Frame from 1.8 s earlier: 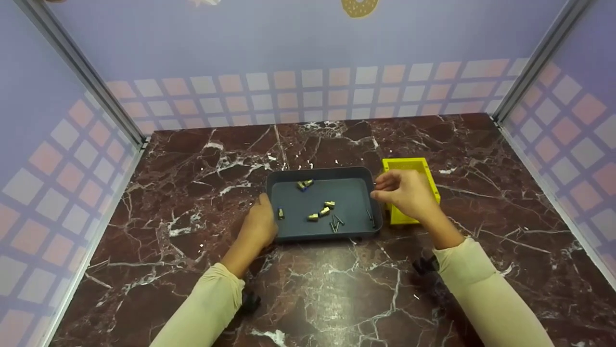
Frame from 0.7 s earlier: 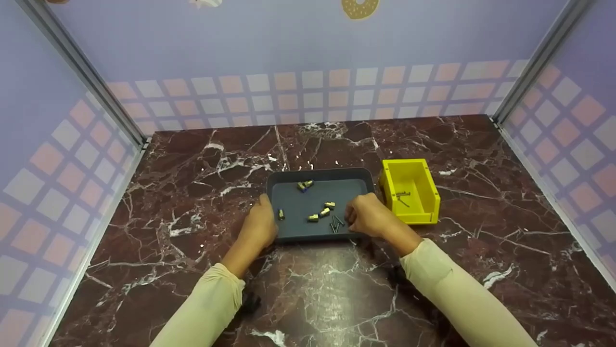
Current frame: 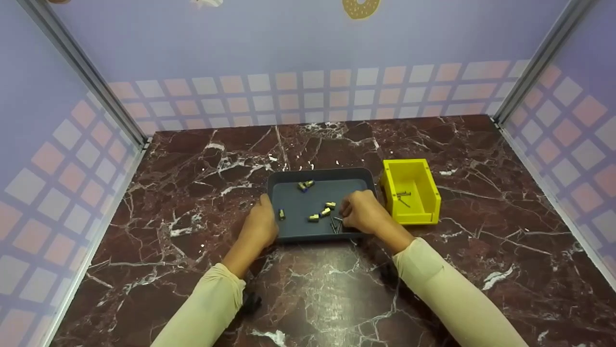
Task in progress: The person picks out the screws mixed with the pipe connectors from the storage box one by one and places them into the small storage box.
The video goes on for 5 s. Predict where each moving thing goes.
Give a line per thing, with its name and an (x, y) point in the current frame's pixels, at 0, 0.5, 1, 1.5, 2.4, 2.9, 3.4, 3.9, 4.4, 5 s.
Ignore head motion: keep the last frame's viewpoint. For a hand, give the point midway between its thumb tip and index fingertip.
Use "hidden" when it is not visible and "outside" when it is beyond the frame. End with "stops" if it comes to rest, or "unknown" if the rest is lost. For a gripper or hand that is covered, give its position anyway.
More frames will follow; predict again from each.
dark metal screw: (339, 220) (343, 206) (356, 195) (370, 189) (400, 185) (416, 183) (407, 193) stops
right hand: (340, 212) (344, 204) (357, 196) (370, 188) (398, 176) (414, 171) (414, 170) (410, 172) (386, 179) (356, 199)

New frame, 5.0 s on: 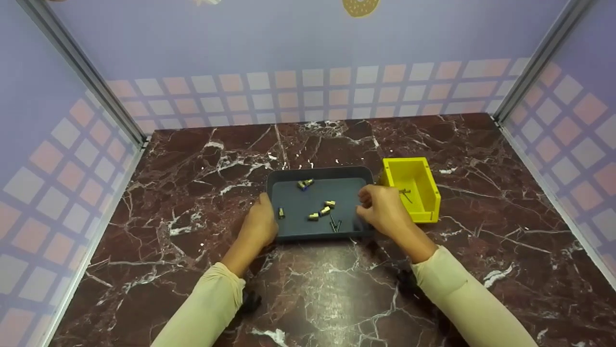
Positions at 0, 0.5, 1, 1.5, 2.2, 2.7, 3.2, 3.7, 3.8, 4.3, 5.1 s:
dark metal screw: hidden hidden hidden hidden hidden (353, 208) (355, 195) (388, 177) (394, 175) (417, 173) (419, 179)
right hand: (355, 198) (356, 202) (356, 208) (358, 198) (358, 205) (351, 206) (354, 192) (385, 169) (391, 167) (414, 164) (417, 167)

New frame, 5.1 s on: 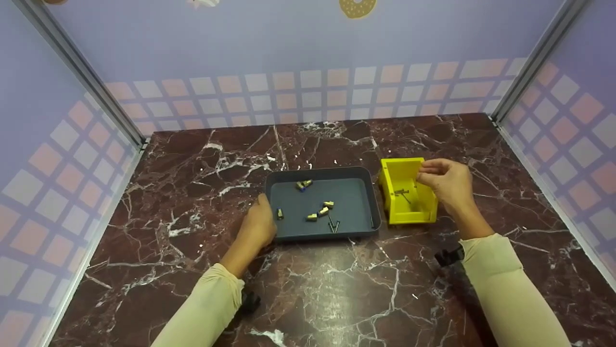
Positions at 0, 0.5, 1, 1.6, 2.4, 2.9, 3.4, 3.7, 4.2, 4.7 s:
dark metal screw: (417, 179) (417, 180) (412, 195) stops
dark metal screw: (372, 223) (372, 223) (372, 223) (372, 223) hidden hidden hidden hidden (350, 217) (354, 201)
right hand: (415, 167) (416, 168) (408, 170) (379, 184) (358, 211) (354, 206) (355, 205) (356, 212) (348, 216) (352, 199)

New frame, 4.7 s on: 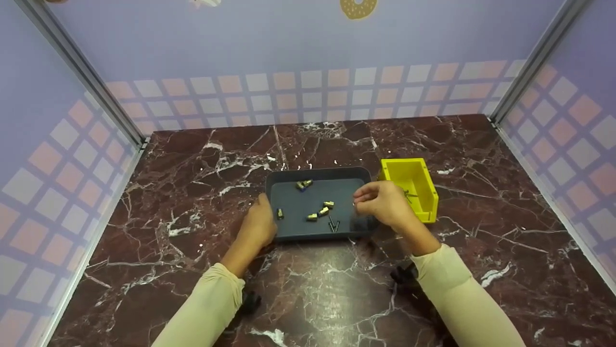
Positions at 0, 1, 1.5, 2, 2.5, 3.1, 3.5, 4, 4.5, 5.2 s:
dark metal screw: (354, 201) (410, 176) (415, 176) (417, 176) (397, 188) stops
right hand: (352, 199) (406, 165) (412, 165) (415, 163) (408, 163) (372, 174) (352, 188) (337, 201) (331, 209) (330, 216)

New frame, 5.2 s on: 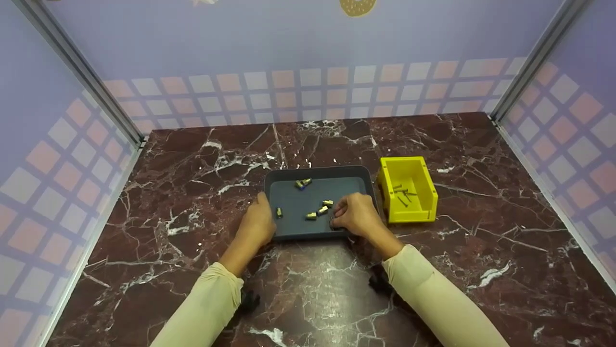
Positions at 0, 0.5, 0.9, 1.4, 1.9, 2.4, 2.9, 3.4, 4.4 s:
dark metal screw: (336, 222) (336, 220) (333, 219) (335, 213) (352, 194) (387, 180) (405, 178) (405, 192) (405, 192)
right hand: (329, 215) (332, 214) (333, 214) (335, 209) (351, 191) (384, 174) (402, 169) (407, 168) (387, 175)

